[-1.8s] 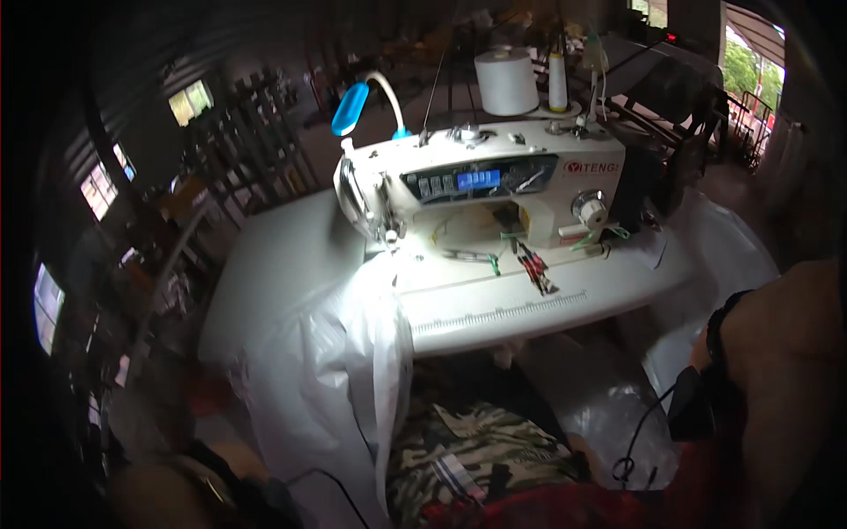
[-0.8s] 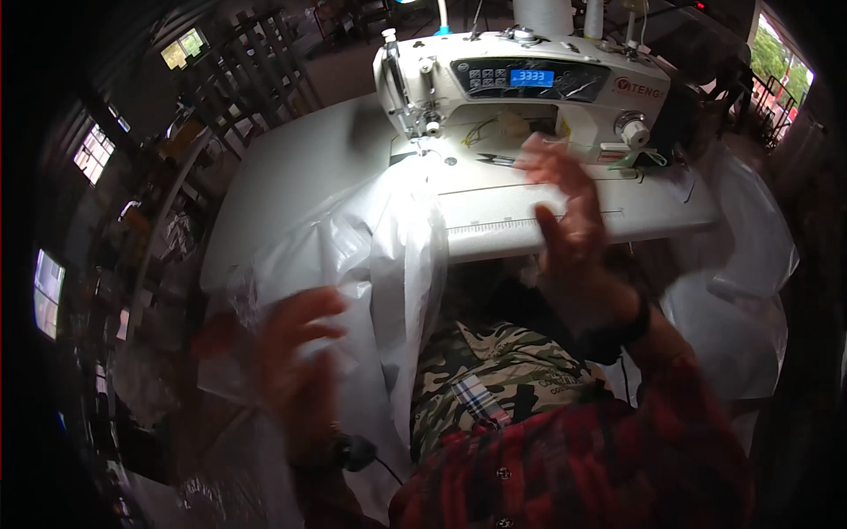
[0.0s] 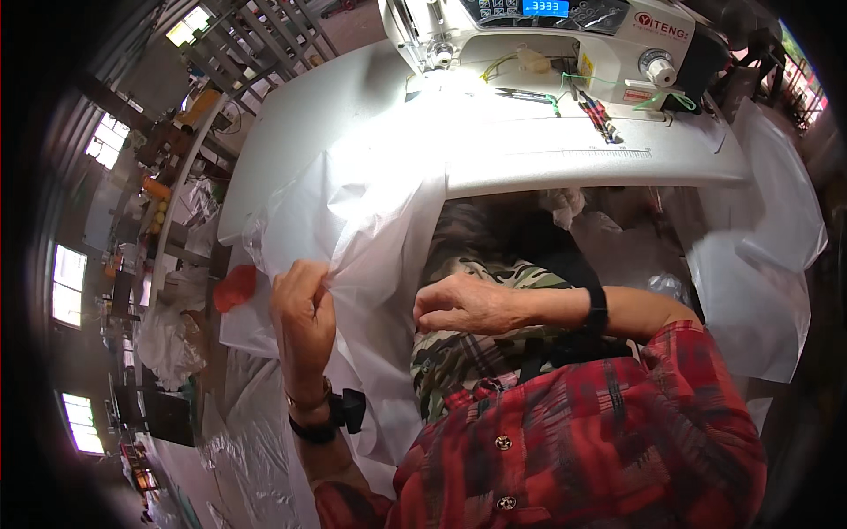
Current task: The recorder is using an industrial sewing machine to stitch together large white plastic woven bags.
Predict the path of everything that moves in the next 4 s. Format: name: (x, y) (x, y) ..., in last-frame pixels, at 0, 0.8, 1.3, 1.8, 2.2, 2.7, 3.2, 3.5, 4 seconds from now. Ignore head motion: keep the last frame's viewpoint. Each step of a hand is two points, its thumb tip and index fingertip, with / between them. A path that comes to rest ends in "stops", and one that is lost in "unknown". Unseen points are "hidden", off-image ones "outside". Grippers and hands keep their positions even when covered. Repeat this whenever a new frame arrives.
large white woven plastic bag: (364, 251) (356, 243) (361, 246) (363, 230) (343, 258) (337, 232) (337, 251) (344, 247) (345, 241)
left hand: (318, 292)/(325, 269) (380, 321)/(385, 312) (408, 320)/(415, 317) (368, 296)/(369, 298) (282, 235)/(280, 250) (328, 269)/(327, 277) (360, 296)/(358, 301) (341, 287)/(339, 292) (339, 286)/(336, 293)
right hand: (426, 324)/(419, 320) (430, 381)/(445, 364) (423, 407)/(433, 394) (396, 399)/(396, 392) (373, 246)/(385, 224) (309, 303)/(301, 290) (412, 258)/(430, 257) (411, 243)/(423, 217) (438, 289)/(430, 284)

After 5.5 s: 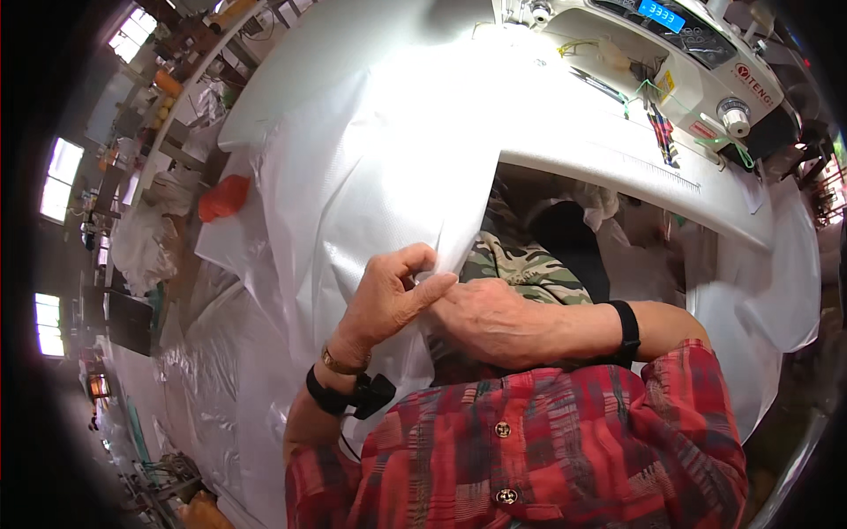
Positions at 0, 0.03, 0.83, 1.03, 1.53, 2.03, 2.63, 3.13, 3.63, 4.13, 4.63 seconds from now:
large white woven plastic bag: (371, 205) (371, 206) (347, 180) (358, 199) (348, 219) (344, 216) (360, 194) (368, 188) (392, 182) (392, 151) (400, 116)
left hand: (441, 274)/(440, 275) (439, 273)/(438, 275) (414, 285)/(419, 278) (421, 279)/(422, 270) (421, 273)/(426, 250) (419, 246)/(416, 234) (415, 248)/(417, 220) (428, 257)/(447, 240) (490, 273)/(490, 266) (479, 265)/(468, 269) (481, 191)/(469, 199)
right hand: (448, 330)/(453, 318) (444, 332)/(447, 318) (406, 234)/(398, 225) (467, 220)/(476, 210) (458, 224)/(450, 210) (462, 190)/(452, 181) (487, 141)/(481, 123) (496, 120)/(502, 88) (503, 96)/(515, 70) (502, 108)/(515, 84) (496, 111)/(513, 87)

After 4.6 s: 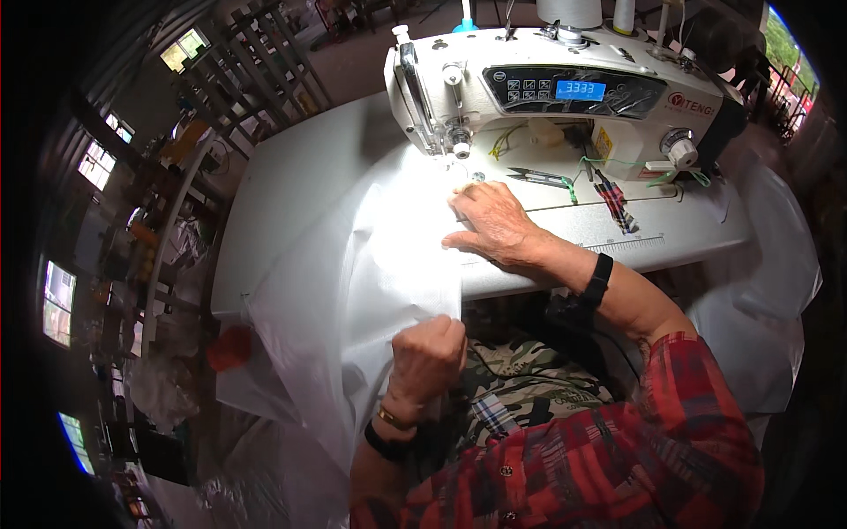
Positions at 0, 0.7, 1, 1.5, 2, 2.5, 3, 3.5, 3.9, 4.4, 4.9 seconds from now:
large white woven plastic bag: (364, 284) (339, 268) (342, 299) (342, 316) (352, 307) (403, 331) (380, 314) (370, 310) (357, 345) (352, 347) (362, 343)
left hand: (457, 332)/(448, 345) (448, 209)/(442, 211) (473, 302)/(450, 249) (339, 297)/(331, 275) (342, 290)/(334, 267) (334, 291)/(327, 268) (360, 313)/(333, 273) (331, 366)/(324, 342) (443, 411)/(443, 394) (375, 446)/(366, 432) (441, 489)/(442, 475)
right hand: (448, 244)/(456, 210) (460, 220)/(453, 202) (460, 217)/(452, 198) (457, 266)/(458, 262) (422, 372)/(439, 369) (575, 297)/(540, 292) (566, 306)/(580, 291) (425, 452)/(415, 439) (447, 249)/(443, 240) (369, 401)/(366, 401) (394, 423)/(386, 418)

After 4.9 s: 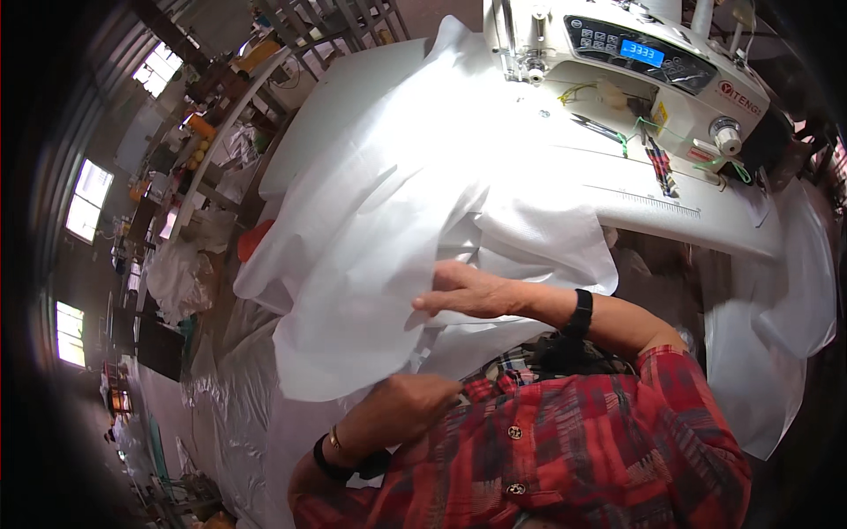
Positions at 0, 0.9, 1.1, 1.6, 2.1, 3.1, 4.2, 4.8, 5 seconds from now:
large white woven plastic bag: (404, 225) (398, 237) (394, 236) (407, 236) (421, 247) (427, 260) (416, 251) (427, 233) (419, 235)
left hand: (431, 402)/(437, 388) (302, 192)/(298, 193) (296, 166)/(289, 168) (308, 167)/(302, 175) (439, 317)/(426, 318) (469, 317)/(466, 324) (479, 316)/(467, 321) (467, 314)/(458, 326) (446, 314)/(439, 321)
right hand: (412, 302)/(404, 304) (448, 172)/(454, 169) (406, 266)/(399, 266) (476, 159)/(464, 145) (484, 378)/(498, 367) (462, 420)/(467, 409) (510, 350)/(522, 339) (468, 364)/(475, 352) (465, 367)/(469, 358)

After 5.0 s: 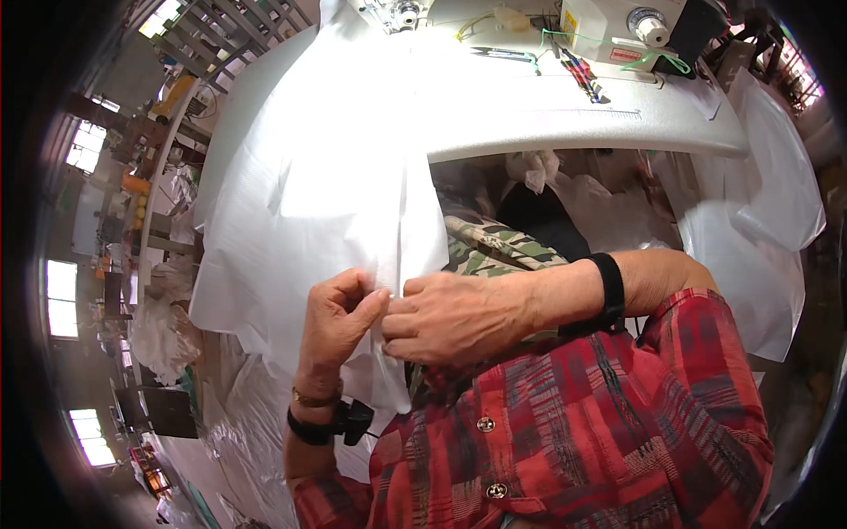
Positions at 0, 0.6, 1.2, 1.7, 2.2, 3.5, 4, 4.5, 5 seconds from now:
large white woven plastic bag: (331, 218) (284, 186) (306, 233) (299, 237) (298, 241) (316, 226) (313, 206) (312, 167) (306, 150)
left hand: (382, 290)/(379, 300) (327, 285)/(332, 282) (383, 301)/(384, 287) (396, 291)/(381, 264) (391, 277)/(385, 265) (381, 281)/(385, 269) (416, 293)/(415, 276) (429, 263)/(415, 270) (415, 169)/(407, 177)
right hand: (417, 342)/(417, 332) (334, 282)/(323, 276) (401, 235)/(390, 228) (410, 238)/(399, 228) (410, 229)/(404, 221) (409, 131)/(412, 108) (410, 101)/(408, 73) (417, 108)/(424, 85) (419, 110)/(417, 84)

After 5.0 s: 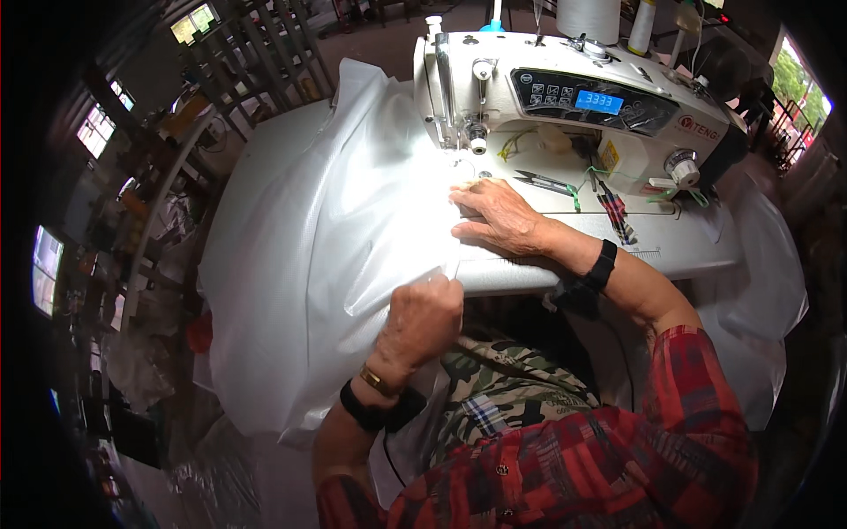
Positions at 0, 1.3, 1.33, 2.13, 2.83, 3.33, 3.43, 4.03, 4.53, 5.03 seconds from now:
large white woven plastic bag: (337, 258) (346, 227) (332, 228) (328, 239) (327, 252) (340, 236) (339, 233) (332, 233) (336, 239) (330, 233)
thin white cord: hidden (742, 56) (742, 56) (742, 56) (742, 56) (786, 119) (784, 118) (777, 116) (758, 101) (759, 93)
left hand: (451, 297)/(443, 306) (438, 229)/(435, 227) (435, 229)/(431, 229) (428, 230)/(426, 216) (435, 230)/(434, 215) (423, 228)/(421, 211) stops
right hand: (457, 234)/(454, 201) (513, 236)/(497, 210) (538, 232)/(524, 204) (718, 144)/(709, 137) (708, 170)/(699, 165) (729, 151)/(724, 142) (732, 148)/(726, 141) (736, 147)/(723, 146) (727, 148)/(717, 148) (723, 149)/(716, 143)

